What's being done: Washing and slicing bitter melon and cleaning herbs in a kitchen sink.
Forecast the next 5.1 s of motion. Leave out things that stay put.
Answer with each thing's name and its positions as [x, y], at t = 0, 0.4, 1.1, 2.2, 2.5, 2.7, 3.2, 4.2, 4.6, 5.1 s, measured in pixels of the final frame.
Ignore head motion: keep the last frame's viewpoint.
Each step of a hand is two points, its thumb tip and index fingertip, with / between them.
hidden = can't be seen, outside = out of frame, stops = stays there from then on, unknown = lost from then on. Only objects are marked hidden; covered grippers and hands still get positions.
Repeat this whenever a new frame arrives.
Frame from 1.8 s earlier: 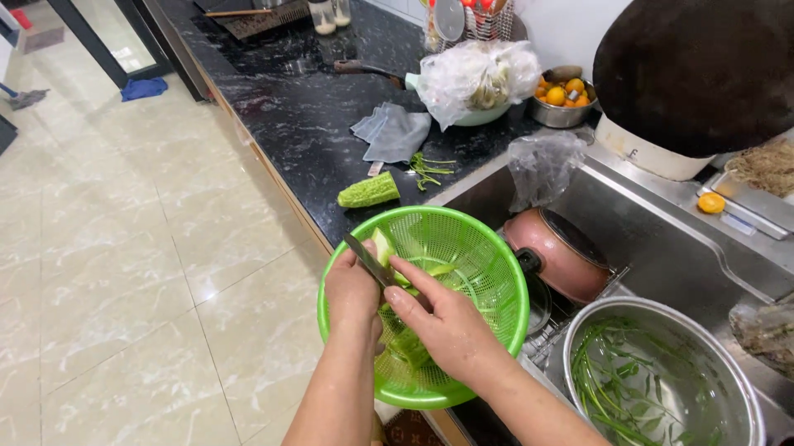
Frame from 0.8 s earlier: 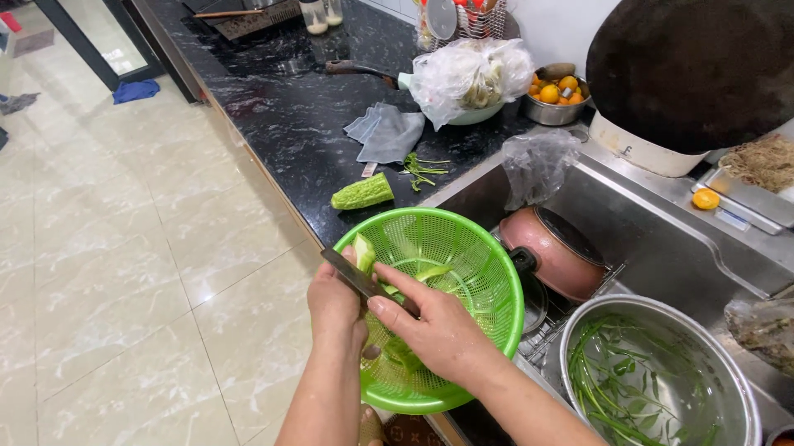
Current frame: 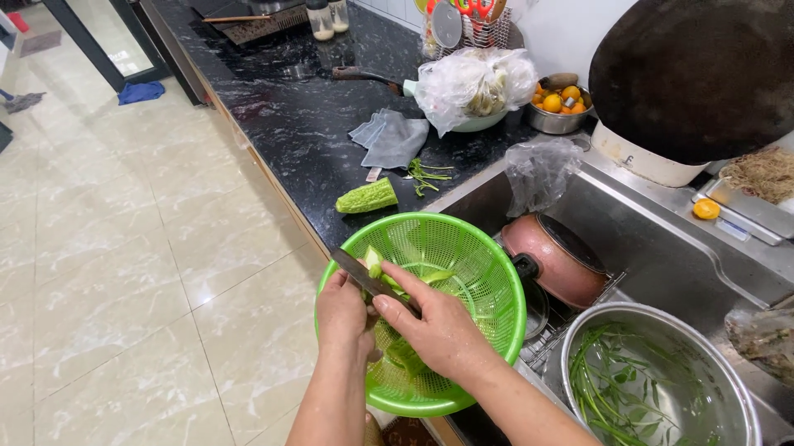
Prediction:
small kitchen knife: [368, 280] [386, 259] [368, 226] [362, 233] [359, 239] [357, 242] [360, 236] [365, 245] [357, 241] [361, 236]
short bitter melon piece: [371, 264] [373, 271] [352, 239] [363, 248] [357, 244] [343, 232] [355, 225] stops
left hand: [356, 266]/[366, 265] [363, 255]/[369, 260] [338, 235]/[340, 234] [355, 237]/[364, 245] [347, 237]/[350, 238] [338, 239]/[337, 241] [346, 231]/[351, 236] [347, 225]/[348, 229] [346, 235]/[346, 230] [350, 232]/[347, 227]
right hand: [383, 303]/[381, 265] [398, 280]/[394, 250] [384, 238]/[387, 221] [375, 250]/[375, 226] [389, 237]/[403, 237] [373, 250]/[389, 226] [373, 251]/[379, 221] [378, 261]/[388, 228] [369, 262]/[372, 228] [376, 253]/[378, 220]

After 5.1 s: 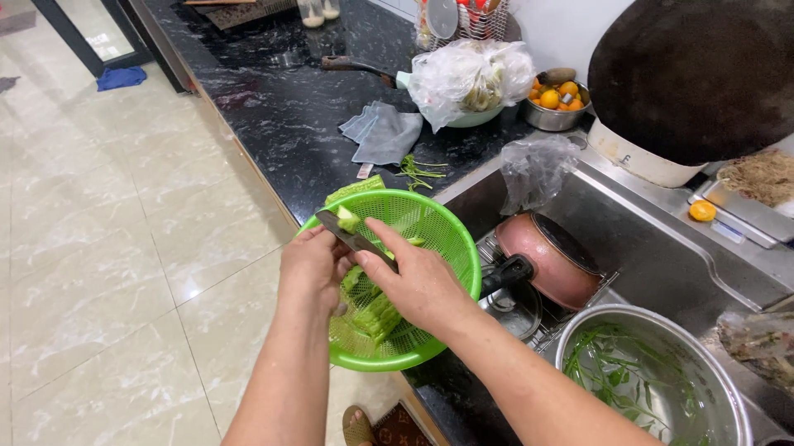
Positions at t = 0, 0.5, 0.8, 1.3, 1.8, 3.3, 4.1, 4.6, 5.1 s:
small kitchen knife: [351, 238] [359, 229] [356, 246] [376, 226] [394, 209] [366, 203] [356, 232] [361, 233] [356, 244]
bitter melon half: [378, 317] [378, 317] [378, 317] [378, 317] [401, 296] [352, 253] [351, 248] [337, 243] [347, 238]
left hand: [340, 231]/[337, 226] [338, 227]/[337, 221] [335, 222]/[330, 219] [359, 227]/[348, 218] [400, 318]/[375, 291] [328, 237]/[354, 253] [323, 232]/[349, 243] [312, 233]/[338, 246] [316, 227]/[344, 238]
right hand: [367, 257]/[370, 221] [372, 247]/[382, 213] [369, 269]/[374, 227] [382, 228]/[392, 223] [408, 216]/[418, 223] [384, 216]/[383, 212] [379, 252]/[377, 213] [382, 246]/[395, 219] [377, 261]/[388, 223]

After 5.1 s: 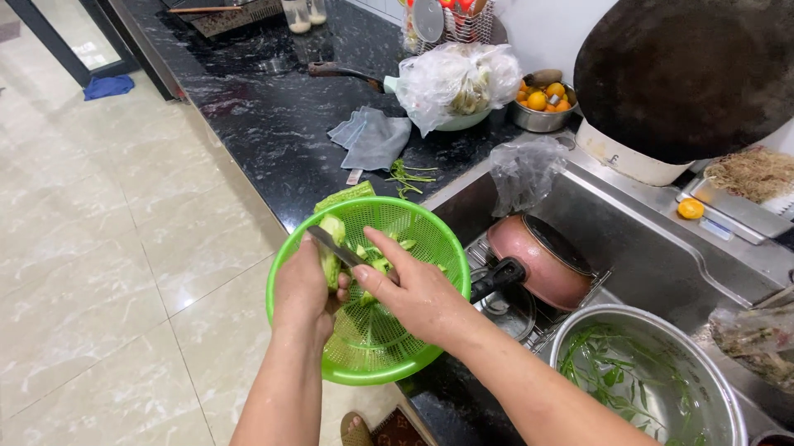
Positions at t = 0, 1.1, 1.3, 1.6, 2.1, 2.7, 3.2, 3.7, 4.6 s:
small kitchen knife: [342, 253] [344, 250] [345, 237] [339, 246] [328, 261] [336, 225] [326, 253] [322, 254] [316, 251]
bitter melon half: [330, 250] [334, 251] [344, 260] [326, 247] [319, 236] [333, 263] [314, 228] [315, 229] [310, 234]
left hand: [302, 237]/[331, 247] [306, 230]/[337, 247] [318, 235]/[349, 256] [298, 225]/[331, 242] [285, 224]/[322, 243] [312, 229]/[343, 248] [287, 220]/[314, 238] [288, 226]/[316, 237] [281, 223]/[311, 236]
right hand: [363, 270]/[375, 231] [368, 267]/[376, 230] [372, 253]/[368, 222] [382, 244]/[394, 236] [356, 289]/[365, 243] [361, 243]/[355, 217] [351, 275]/[367, 233] [345, 274]/[358, 232] [343, 265]/[361, 227]

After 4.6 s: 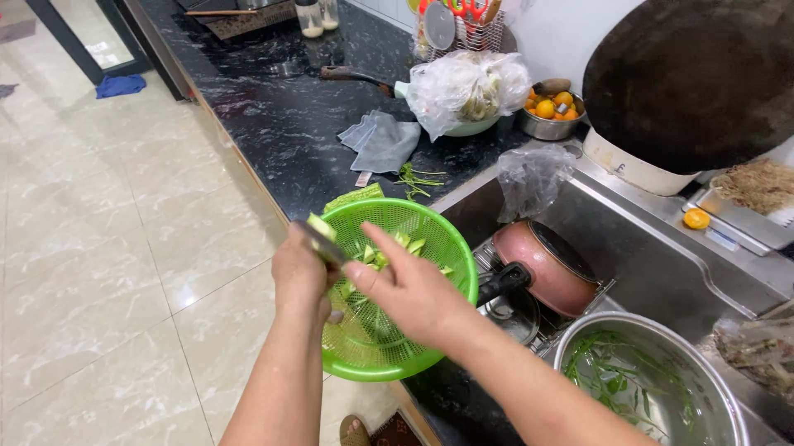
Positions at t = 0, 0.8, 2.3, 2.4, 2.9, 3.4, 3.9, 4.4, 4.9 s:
small kitchen knife: [328, 248] [329, 237] [345, 220] [359, 209] [334, 241] [340, 234] [345, 224] [370, 218] [472, 266]
bitter melon half: [321, 232] [337, 248] [347, 240] [361, 248] [331, 217] [342, 220] [354, 221] hidden hidden
left hand: [293, 221]/[321, 234] [323, 230]/[343, 251] [349, 232]/[357, 232] [355, 233]/[362, 231] [326, 221]/[327, 213] [342, 227]/[340, 220] [352, 223]/[359, 224] [368, 251]/[358, 235] [410, 292]/[382, 251]
right hand: [355, 262]/[372, 226] [354, 259]/[355, 220] [368, 236]/[366, 207] [376, 226]/[374, 207] [360, 261]/[371, 224] [362, 257]/[369, 217] [369, 250]/[368, 202] [389, 224]/[413, 217] [450, 297]/[470, 266]

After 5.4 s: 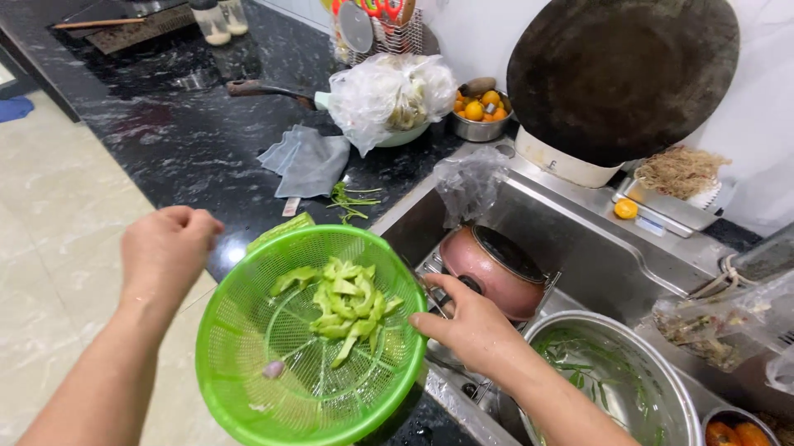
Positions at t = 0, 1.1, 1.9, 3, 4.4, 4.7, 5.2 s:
small kitchen knife: [426, 292] [438, 224] [431, 290] [411, 346] [490, 307] [511, 296] [514, 289]
green plastic colander: [311, 337] [306, 322] stops
tapered bitter melon piece: [282, 229] [238, 173] [347, 252] [397, 267] [438, 288] [453, 292] [459, 297]
left hand: [206, 222]/[221, 235] [233, 212]/[223, 178] [312, 234]/[359, 227] [355, 252]/[396, 268] [418, 264]/[449, 286] [427, 267]/[471, 288] [447, 266]/[488, 289]
right hand: [419, 320]/[427, 282] [469, 250]/[442, 246] [482, 343]/[430, 275] [435, 403]/[428, 295] [504, 344]/[489, 260] [513, 329]/[502, 242] [522, 318]/[507, 251]

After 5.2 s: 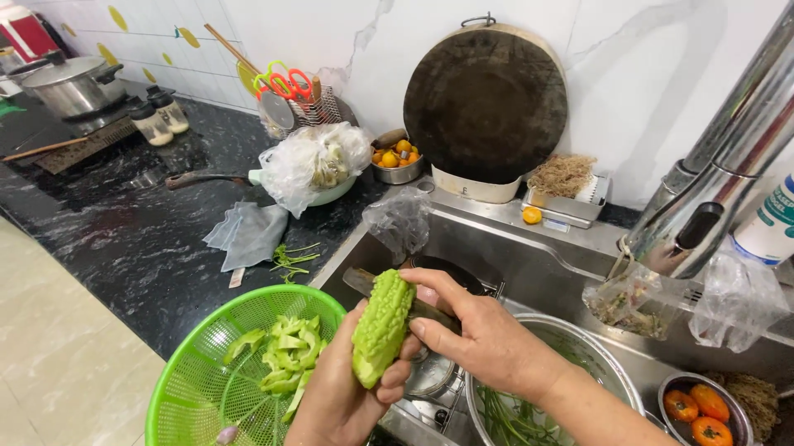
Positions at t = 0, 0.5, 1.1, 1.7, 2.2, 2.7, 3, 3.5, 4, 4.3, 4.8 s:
small kitchen knife: [416, 308] [470, 270] [500, 321] [532, 338] [650, 361] [649, 394] [659, 399] [654, 411] [651, 404] [655, 404] [660, 398]
tapered bitter melon piece: [381, 327] [462, 243] [497, 272] [518, 291] [621, 324] [679, 346] [694, 358] [671, 377] [663, 379] [655, 365] [665, 376]
bitter melon half with seeds: hidden [349, 329] [221, 299] [255, 279] hidden hidden hidden hidden hidden hidden hidden
left hand: [363, 302]/[404, 314] [325, 295]/[373, 301] [214, 291]/[211, 288] [461, 269]/[525, 285] [582, 278]/[641, 287] [636, 280]/[696, 325] [649, 296]/[714, 346] [620, 315]/[688, 359] [610, 313]/[680, 361] [605, 317]/[669, 356] [611, 319]/[678, 359]
right hand: [425, 333]/[406, 278] [490, 278]/[469, 260] [517, 310]/[497, 321] [567, 349]/[518, 344] [660, 416]/[663, 336] [655, 442]/[675, 375] outside/[686, 389] outside/[674, 399] outside/[671, 397] outside/[673, 390] outside/[673, 390]

